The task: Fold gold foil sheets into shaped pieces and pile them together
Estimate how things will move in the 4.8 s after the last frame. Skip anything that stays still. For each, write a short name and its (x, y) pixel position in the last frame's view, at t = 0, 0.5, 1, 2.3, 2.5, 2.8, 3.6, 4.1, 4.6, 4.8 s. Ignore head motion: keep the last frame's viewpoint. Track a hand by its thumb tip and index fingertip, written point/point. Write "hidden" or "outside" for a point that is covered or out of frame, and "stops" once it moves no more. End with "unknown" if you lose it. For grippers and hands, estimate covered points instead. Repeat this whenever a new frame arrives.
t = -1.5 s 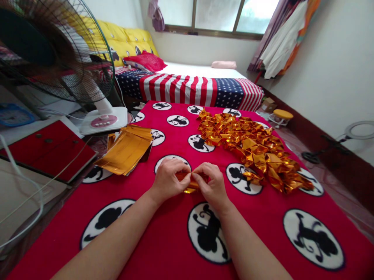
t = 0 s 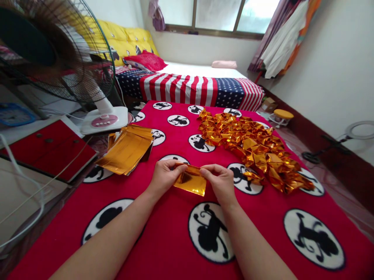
gold foil sheet with grey backing: (191, 180) (190, 179) (192, 168) (194, 165) (190, 159) (193, 160) (189, 164) (191, 165) (191, 170) (193, 173)
left hand: (188, 165)/(188, 168) (187, 165)/(186, 166) (180, 159)/(179, 159) (185, 162)/(187, 165) (176, 155)/(173, 148) (188, 172)/(187, 157) (181, 162)/(180, 157) (180, 161)/(181, 157) (180, 163)/(182, 161) (185, 167)/(187, 167)
right hand: (200, 169)/(200, 169) (200, 168)/(202, 175) (207, 163)/(207, 172) (213, 162)/(210, 159) (210, 162)/(212, 158) (207, 164)/(209, 159) (213, 161)/(213, 158) (211, 164)/(207, 156) (216, 159)/(209, 157) (207, 162)/(206, 158)

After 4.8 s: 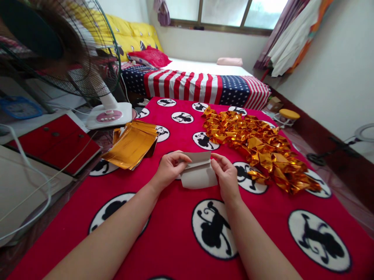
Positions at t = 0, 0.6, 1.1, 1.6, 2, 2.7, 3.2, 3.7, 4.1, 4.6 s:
gold foil sheet with grey backing: (198, 170) (198, 169) (195, 180) (194, 181) (192, 181) (192, 175) stops
left hand: (189, 163)/(191, 163) (191, 163)/(191, 154) (185, 173)/(190, 170) (184, 171)/(186, 170) (176, 180)/(187, 184) (184, 179)/(185, 181) (185, 178)/(187, 178) (185, 178)/(184, 180) (181, 175)/(182, 179) (180, 178)/(178, 182)
right hand: (213, 159)/(211, 155) (210, 163)/(213, 163) (211, 178)/(203, 175) (215, 186)/(204, 181) (210, 194)/(199, 188) (206, 181)/(205, 184) (206, 182)/(208, 187) (208, 178)/(207, 184) (206, 181)/(208, 185) (207, 182)/(208, 186)

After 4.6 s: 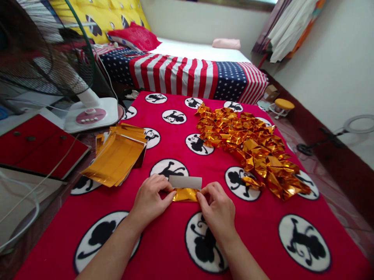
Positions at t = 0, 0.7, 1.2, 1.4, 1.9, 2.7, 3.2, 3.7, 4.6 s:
gold foil sheet with grey backing: (185, 188) (186, 189) (185, 189) (185, 189) (185, 188) (186, 188) (185, 187) (186, 185) (192, 177)
left hand: (172, 190)/(170, 195) (171, 189)/(169, 194) (170, 188)/(170, 192) (170, 187)/(169, 192) (170, 187)/(168, 192) (169, 187)/(167, 192) (172, 188)/(169, 183) (172, 182)/(172, 180) (185, 168)/(186, 170)
right hand: (200, 192)/(202, 197) (204, 193)/(203, 197) (204, 193)/(204, 198) (204, 193)/(204, 198) (205, 193)/(204, 199) (203, 192)/(205, 196) (203, 190)/(203, 186) (203, 190)/(204, 184) (201, 189)/(189, 184)

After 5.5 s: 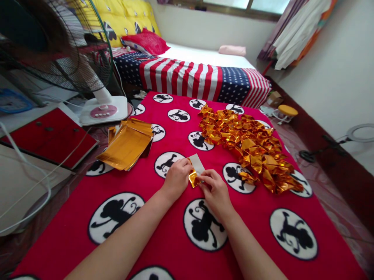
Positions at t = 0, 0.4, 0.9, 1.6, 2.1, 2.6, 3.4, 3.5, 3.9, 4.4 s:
left hand: (191, 170)/(195, 172) (195, 178)/(196, 176) (185, 178)/(194, 177) (189, 181)/(194, 180) (193, 182)/(195, 180) (193, 181)/(196, 180) (194, 176)/(194, 179) stops
right hand: (201, 182)/(195, 178) (201, 182)/(195, 179) (202, 185)/(196, 178) (204, 177)/(201, 182) (203, 183)/(198, 182) (201, 184)/(196, 184) (202, 180)/(201, 185) stops

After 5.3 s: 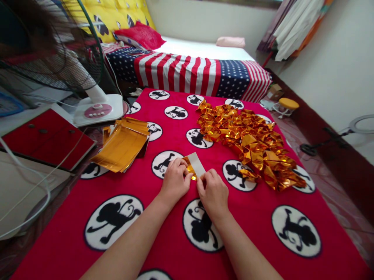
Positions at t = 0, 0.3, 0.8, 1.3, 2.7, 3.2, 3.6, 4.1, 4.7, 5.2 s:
gold foil sheet with grey backing: (193, 166) (193, 167) (192, 166) (192, 166) (200, 176) stops
left hand: (190, 173)/(188, 178) (190, 172)/(188, 175) (188, 173)/(190, 175) (188, 173)/(190, 175) (189, 172)/(191, 173) (188, 170)/(188, 171) (188, 169)/(189, 170) (188, 179)/(194, 182) stops
right hand: (201, 178)/(201, 182) (200, 177)/(201, 182) (198, 178)/(194, 175) (197, 173)/(197, 174) (203, 190)/(206, 197) (194, 181)/(190, 183) (193, 181)/(190, 183) (202, 197)/(194, 189) (199, 194)/(193, 193) (197, 187)/(194, 190)

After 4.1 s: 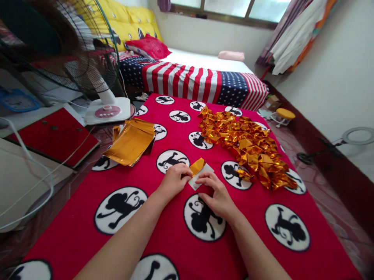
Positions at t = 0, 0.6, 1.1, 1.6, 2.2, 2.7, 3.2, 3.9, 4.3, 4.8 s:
right hand: (202, 192)/(195, 184) (199, 189)/(194, 187) (198, 182)/(195, 185) (197, 184)/(196, 185) (199, 178)/(199, 181) (198, 177)/(198, 181) (199, 177)/(198, 181) (199, 175)/(200, 176) (208, 181)/(206, 177) (200, 180)/(198, 180)

